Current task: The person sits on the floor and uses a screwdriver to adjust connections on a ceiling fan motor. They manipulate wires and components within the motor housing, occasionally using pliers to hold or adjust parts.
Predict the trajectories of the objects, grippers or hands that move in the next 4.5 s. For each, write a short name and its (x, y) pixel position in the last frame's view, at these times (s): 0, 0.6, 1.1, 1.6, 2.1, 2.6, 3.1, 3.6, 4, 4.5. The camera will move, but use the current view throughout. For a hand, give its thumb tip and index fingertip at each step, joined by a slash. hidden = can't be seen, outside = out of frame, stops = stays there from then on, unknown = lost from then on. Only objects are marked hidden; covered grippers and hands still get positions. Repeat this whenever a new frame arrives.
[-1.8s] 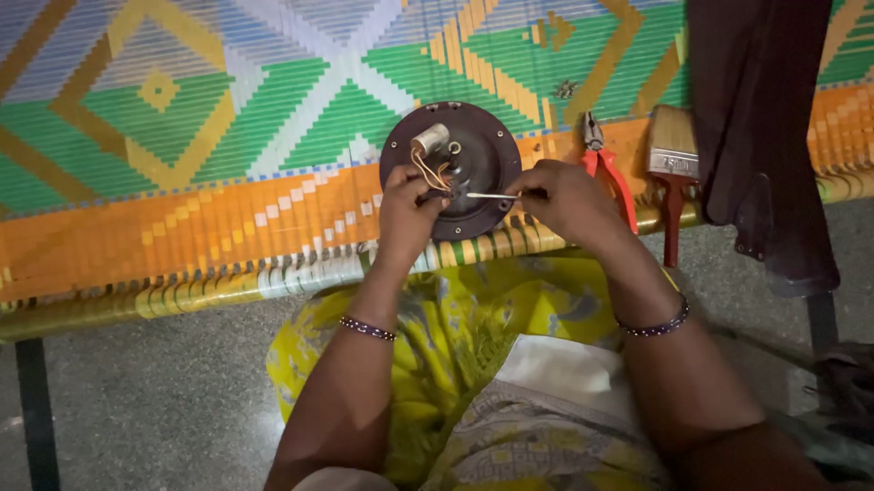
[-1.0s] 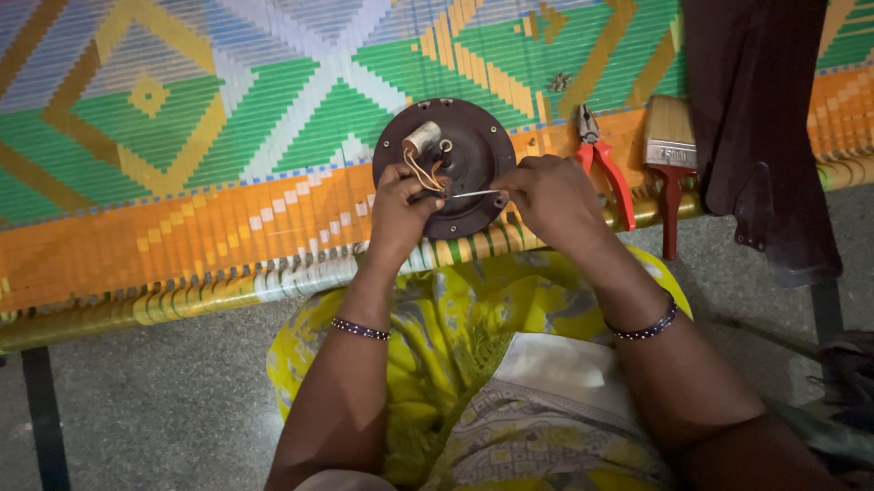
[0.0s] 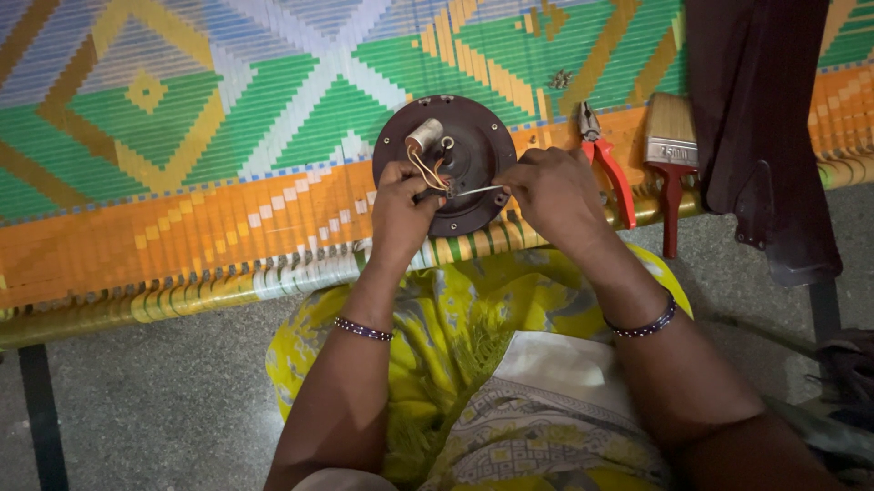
black-handled screwdriver: (500, 187) (505, 206) (514, 178) (529, 148) (523, 148) (523, 147) (527, 152) (522, 151) stops
right hand: (508, 185)/(497, 183) (500, 191)/(489, 168) (534, 151)/(503, 146) (562, 138)/(536, 121) (559, 183)/(534, 110) (621, 113)/(555, 124) (546, 141)/(544, 123) stops

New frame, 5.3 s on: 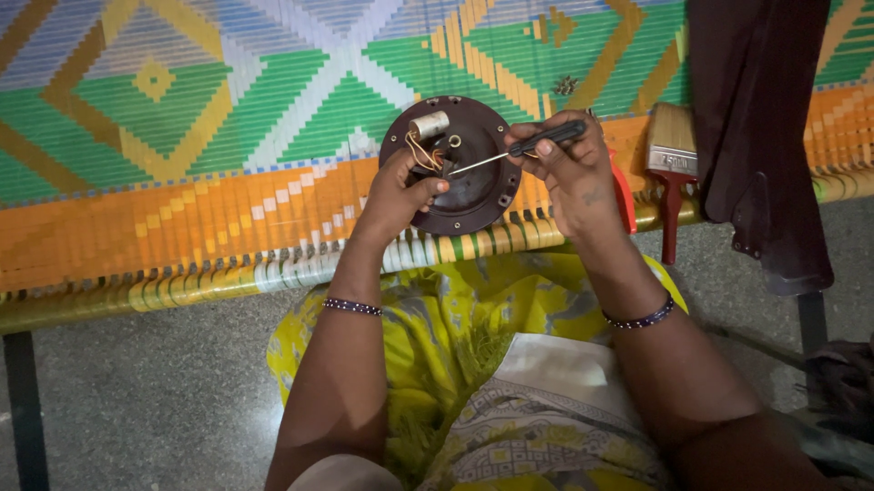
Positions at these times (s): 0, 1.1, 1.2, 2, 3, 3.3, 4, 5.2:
left hand: (448, 183)/(439, 167) (453, 186)/(442, 162) (453, 186)/(442, 159) (465, 187)/(440, 168) (468, 189)/(443, 168) (467, 187)/(451, 169) stops
right hand: (542, 141)/(553, 124) (536, 148)/(563, 112) (541, 147)/(565, 111) (561, 127)/(578, 94) stops

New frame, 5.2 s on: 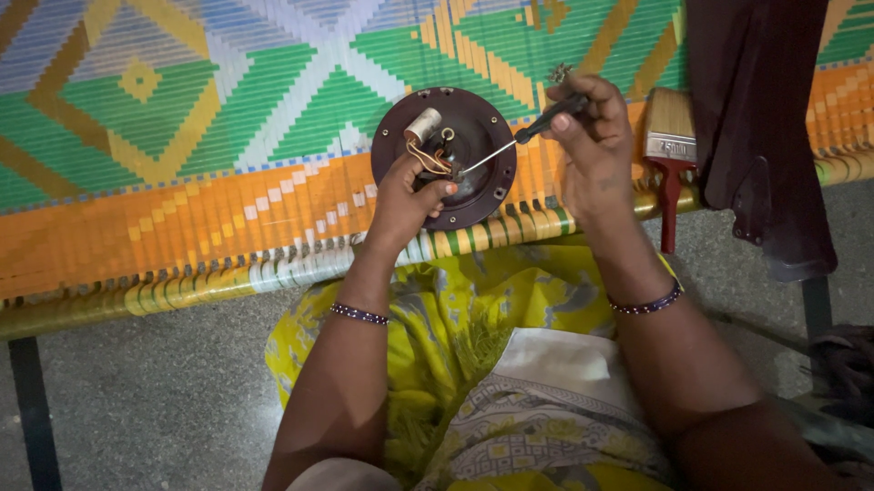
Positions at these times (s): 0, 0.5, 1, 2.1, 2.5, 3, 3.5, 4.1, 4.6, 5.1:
right hand: (556, 116)/(572, 80) (557, 116)/(585, 75) (557, 122)/(577, 82) (558, 114)/(574, 75) (564, 105)/(582, 73) (568, 103)/(580, 80) (567, 106)/(578, 86) stops

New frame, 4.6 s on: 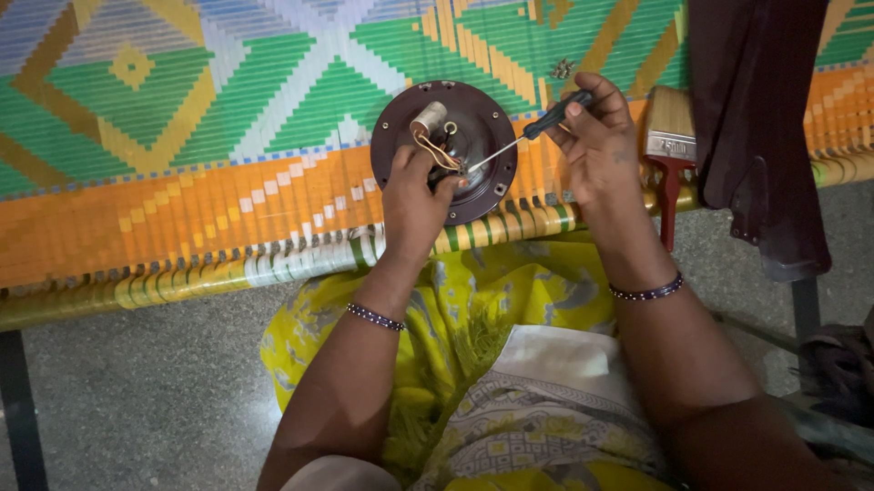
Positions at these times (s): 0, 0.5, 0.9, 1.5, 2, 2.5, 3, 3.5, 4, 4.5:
black-handled screwdriver: (533, 131) (534, 133) (533, 130) (532, 131) (532, 129) (532, 129) (532, 129) (560, 176) (486, 174) (492, 170)
left hand: (461, 180)/(440, 161) (459, 179)/(442, 161) (461, 180)/(442, 165) (462, 180)/(443, 165) (461, 180)/(440, 166) (461, 179)/(442, 164) (462, 180)/(443, 163) (462, 180)/(446, 162) (455, 178)/(450, 160) (441, 164)/(447, 166)
right hand: (569, 106)/(581, 81) (573, 110)/(584, 79) (574, 107)/(586, 80) (574, 109)/(584, 82) (572, 108)/(586, 80) (572, 104)/(588, 71) (573, 103)/(583, 78) (551, 119)/(547, 95) (462, 189)/(465, 158) (467, 183)/(466, 155)

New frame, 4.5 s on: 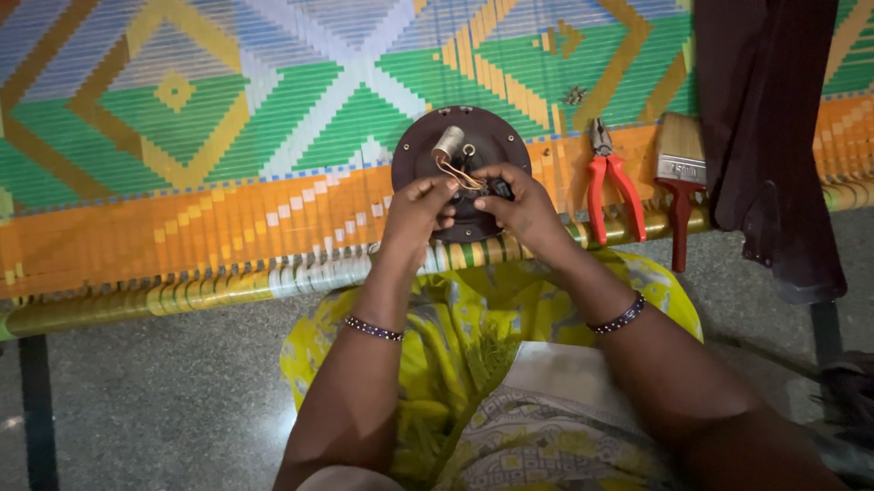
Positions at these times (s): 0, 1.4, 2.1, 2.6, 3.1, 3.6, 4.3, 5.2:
black-handled screwdriver: (501, 190) (506, 193) (511, 186) (513, 186) (519, 186) (522, 193) (536, 213) (532, 213)
left hand: (452, 183)/(457, 185) (459, 185)/(453, 184) (463, 184)/(454, 186) (463, 180)/(454, 184) (468, 181)/(460, 183) (471, 182)/(463, 183) (468, 180)/(465, 161) (465, 187)/(471, 175)
right hand: (477, 202)/(476, 175) (481, 205)/(482, 179) (485, 201)/(490, 177) (488, 198)/(491, 172) (497, 192)/(493, 165) (495, 185)/(500, 158) (506, 174)/(504, 164) (506, 184)/(508, 166)

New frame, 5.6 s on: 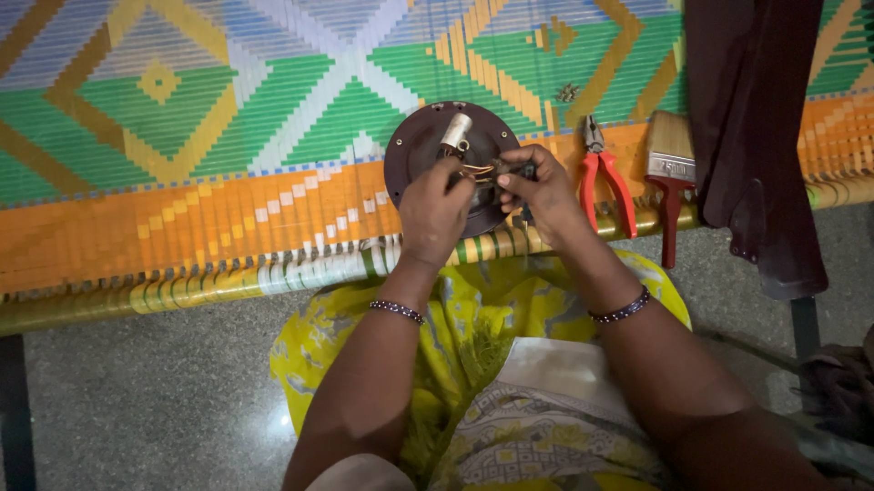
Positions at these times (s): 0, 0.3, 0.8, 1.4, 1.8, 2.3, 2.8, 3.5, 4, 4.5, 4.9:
black-handled screwdriver: (526, 211) (523, 198) (524, 197) (525, 194) (526, 192) (519, 221) (513, 248) (516, 249) (518, 249) (529, 246) (487, 254)
right hand: (502, 178)/(507, 160) (500, 189)/(503, 172) (489, 185)/(492, 172) (490, 186)/(497, 183) (506, 183)/(507, 170) (492, 192)/(493, 186) (489, 193)/(494, 193) (487, 189)/(485, 185) (491, 190)/(493, 191) stops

